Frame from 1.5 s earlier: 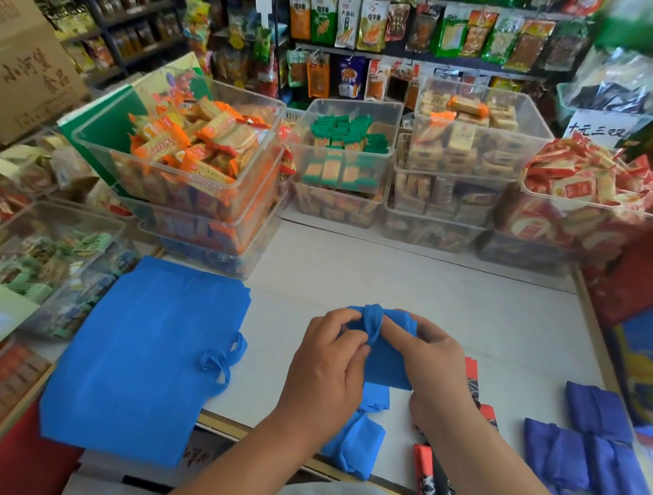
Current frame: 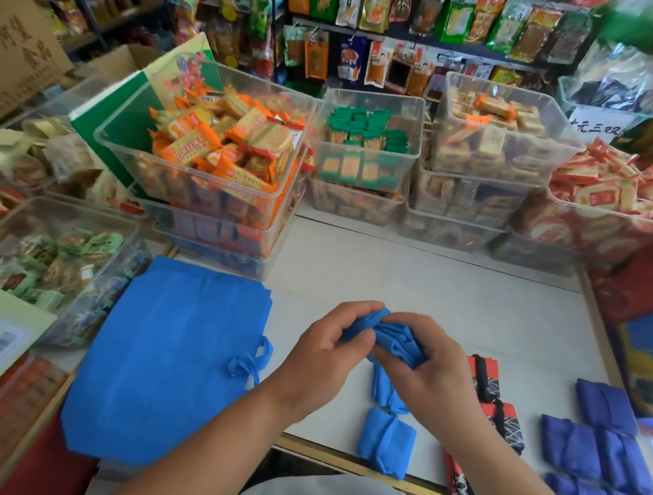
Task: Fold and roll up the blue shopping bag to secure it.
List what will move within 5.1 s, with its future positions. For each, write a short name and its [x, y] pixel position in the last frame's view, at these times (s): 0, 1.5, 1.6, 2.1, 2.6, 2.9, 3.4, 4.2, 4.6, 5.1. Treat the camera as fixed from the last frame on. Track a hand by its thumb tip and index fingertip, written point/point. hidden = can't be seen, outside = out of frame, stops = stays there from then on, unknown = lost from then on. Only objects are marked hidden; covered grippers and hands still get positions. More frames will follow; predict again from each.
blue shopping bag folded into a bundle: [386, 337] [396, 330] [399, 330] [397, 336] [398, 355] [401, 360] [403, 348] [419, 363] [453, 365] [441, 382]
left hand: [367, 334]/[383, 309] [379, 330]/[377, 319] [385, 318]/[382, 317] [376, 313]/[378, 322] [379, 348]/[380, 348] [381, 344]/[379, 342] [387, 342]/[389, 337] [397, 352]/[405, 354] [415, 352]/[422, 353] [413, 365]/[420, 366]
right hand: [371, 350]/[376, 330] [385, 339]/[385, 314] [388, 333]/[385, 309] [383, 337]/[384, 317] [389, 351]/[380, 338] [395, 354]/[385, 342] [399, 341]/[397, 327] [413, 362]/[403, 350] [434, 383]/[438, 349] [430, 386]/[421, 373]

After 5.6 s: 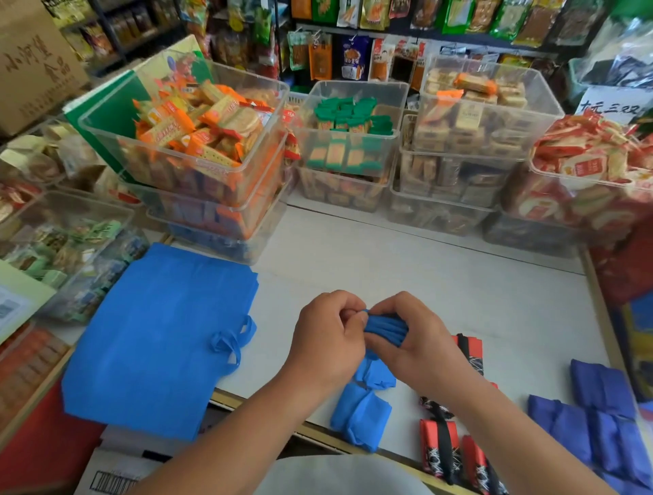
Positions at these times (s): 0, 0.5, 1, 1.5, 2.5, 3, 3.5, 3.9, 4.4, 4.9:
blue shopping bag folded into a bundle: [385, 329] [383, 330] [387, 330] [368, 328] [330, 311] [362, 297] [362, 281] [379, 301] [383, 299] [369, 296]
left hand: [357, 313]/[364, 312] [355, 311]/[366, 314] [367, 320]/[364, 295] [349, 324]/[345, 300] [304, 286]/[325, 298] [336, 285]/[346, 292] [337, 287]/[341, 289] [349, 307]/[355, 307] [354, 302]/[356, 298] [356, 308]/[347, 266]
right hand: [366, 336]/[375, 318] [378, 334]/[370, 316] [398, 315]/[401, 302] [376, 324]/[376, 308] [328, 292]/[327, 284] [374, 283]/[366, 272] [363, 275]/[379, 243] [351, 286]/[364, 251] [363, 270]/[379, 255] [383, 284]/[374, 276]

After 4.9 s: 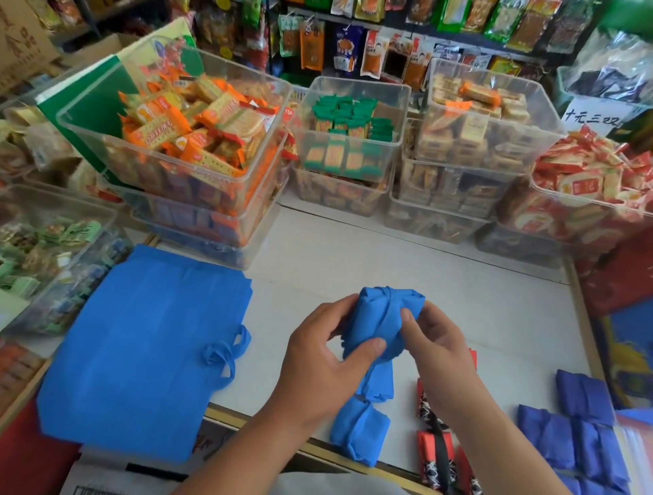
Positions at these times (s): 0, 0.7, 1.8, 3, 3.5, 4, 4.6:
blue shopping bag folded into a bundle: [383, 322] [353, 360] [322, 426] stops
blue fabric shopping bag with handles: [150, 349] [150, 349] [150, 349] [171, 362] [303, 339] [321, 311] [324, 300]
left hand: [374, 341]/[364, 296] [352, 368]/[339, 333] [280, 394]/[272, 383] [207, 353]/[206, 363] [334, 281]/[331, 293] [284, 364]/[287, 335] [278, 328]/[277, 329]
right hand: [401, 315]/[389, 303] [359, 363]/[356, 347] [340, 404]/[350, 384] [237, 387]/[246, 377] [371, 313]/[362, 319] [344, 329]/[351, 324] [338, 351]/[348, 340]

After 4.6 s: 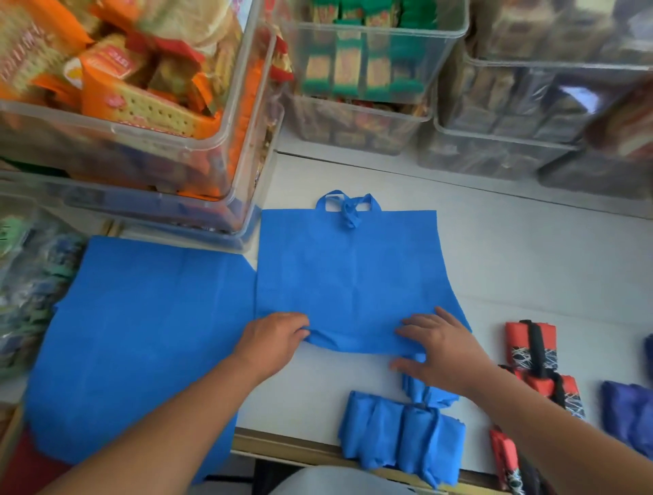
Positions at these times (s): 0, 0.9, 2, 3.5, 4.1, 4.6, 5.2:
blue fabric shopping bag with handles: [355, 280] [372, 285] [371, 266] [375, 269] [366, 270] [363, 256] [345, 261]
left hand: [304, 329]/[302, 330] [370, 300]/[361, 275] [344, 226]/[343, 211] [336, 261]/[320, 264] [332, 286]/[333, 262] [320, 286]/[327, 269] [320, 313]/[304, 323]
right hand: [392, 363]/[396, 335] [439, 274]/[447, 270] [399, 257]/[405, 242] [433, 273]/[438, 259] [427, 251]/[432, 244] [347, 271]/[363, 246] [347, 284]/[338, 270]

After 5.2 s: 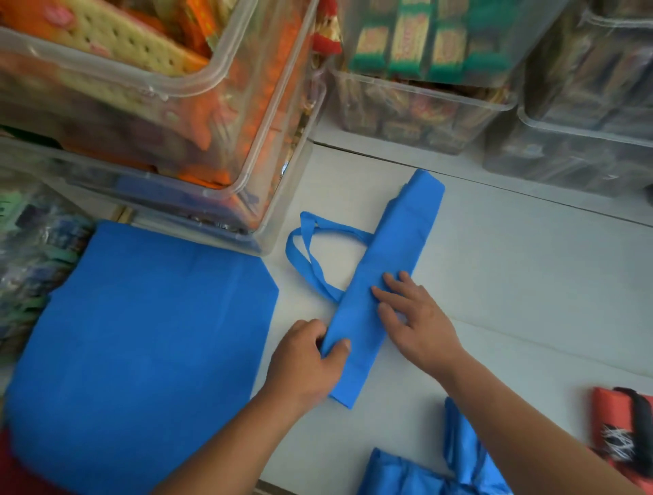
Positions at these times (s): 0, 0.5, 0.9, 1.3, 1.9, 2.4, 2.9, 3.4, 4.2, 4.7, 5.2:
blue fabric shopping bag with handles: [383, 281] [395, 305] [394, 297] [388, 296] [391, 298] [397, 312] [392, 307] [417, 332] [364, 357] [358, 349] [350, 352]
left hand: [344, 342]/[323, 352] [359, 291]/[370, 321] [361, 333]/[378, 277] [370, 335]/[385, 305] [392, 331]/[380, 324] [391, 292]/[365, 303] [381, 320]/[377, 283] [402, 325]/[391, 271] [351, 341]/[345, 346] [318, 384]/[306, 383] [270, 357]/[269, 367]
right hand: [382, 309]/[372, 289] [401, 330]/[383, 323] [405, 288]/[435, 245] [393, 241]/[399, 232] [388, 263]/[389, 262] [401, 272]/[393, 261] [400, 281]/[398, 266] [430, 305]/[428, 293] [372, 344]/[365, 308] [353, 347]/[357, 308] [356, 347]/[352, 308]

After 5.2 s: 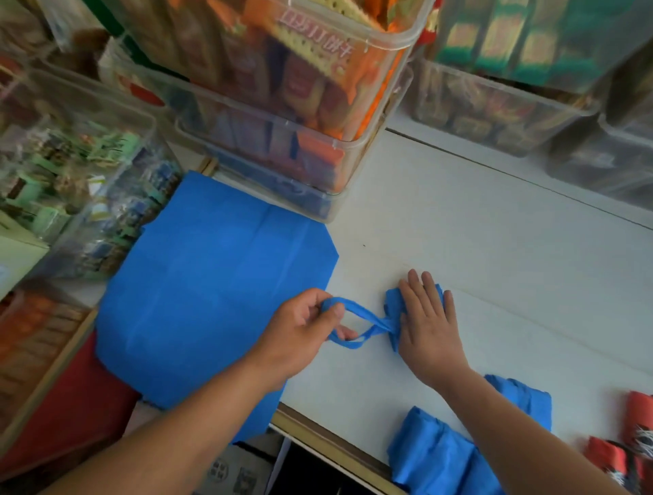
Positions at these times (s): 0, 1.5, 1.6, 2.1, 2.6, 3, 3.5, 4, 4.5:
blue fabric shopping bag with handles: [406, 316] [417, 311] [418, 312] [415, 309] [418, 313] [429, 319] [456, 337] outside outside
left hand: [338, 306]/[337, 314] [376, 342]/[365, 328] [393, 322]/[377, 320] [357, 297]/[349, 315] [365, 292]/[354, 311] [373, 288]/[365, 309] [389, 306]/[382, 332] [613, 423]/[599, 447] outside
right hand: [407, 316]/[405, 283] [401, 308]/[410, 278] [405, 307]/[410, 278] [387, 312]/[407, 284] [417, 300]/[408, 276] [426, 300]/[461, 283] [458, 322]/[470, 307] outside outside

